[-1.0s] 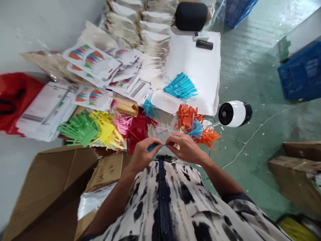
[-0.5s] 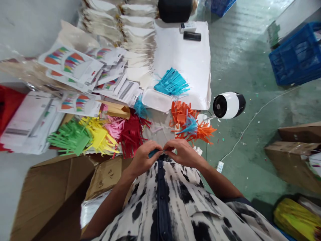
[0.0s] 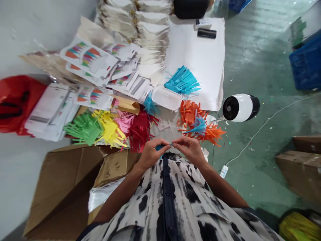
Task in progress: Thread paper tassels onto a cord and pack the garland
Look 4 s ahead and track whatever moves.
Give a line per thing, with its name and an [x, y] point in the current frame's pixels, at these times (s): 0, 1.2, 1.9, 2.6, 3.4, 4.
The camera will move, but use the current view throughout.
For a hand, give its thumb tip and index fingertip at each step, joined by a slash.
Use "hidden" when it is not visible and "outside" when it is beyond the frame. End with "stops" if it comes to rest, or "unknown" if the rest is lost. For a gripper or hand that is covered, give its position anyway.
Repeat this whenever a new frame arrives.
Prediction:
twisted blue paper tassel: [162, 147] [159, 144] [180, 127] [197, 123] stops
stack of blue fringed paper sheets: [182, 80] [182, 80] [182, 80] [182, 80] [182, 74] [174, 93]
left hand: [171, 146]/[170, 146] [165, 143]/[165, 144] [174, 128]/[173, 124] [176, 134]/[180, 131] [167, 134]/[171, 133] [164, 91]/[159, 75]
right hand: [172, 145]/[172, 144] [173, 139]/[175, 141] [196, 124]/[191, 120] [183, 94]/[179, 91] [190, 66]/[189, 69] [187, 84]/[186, 87]

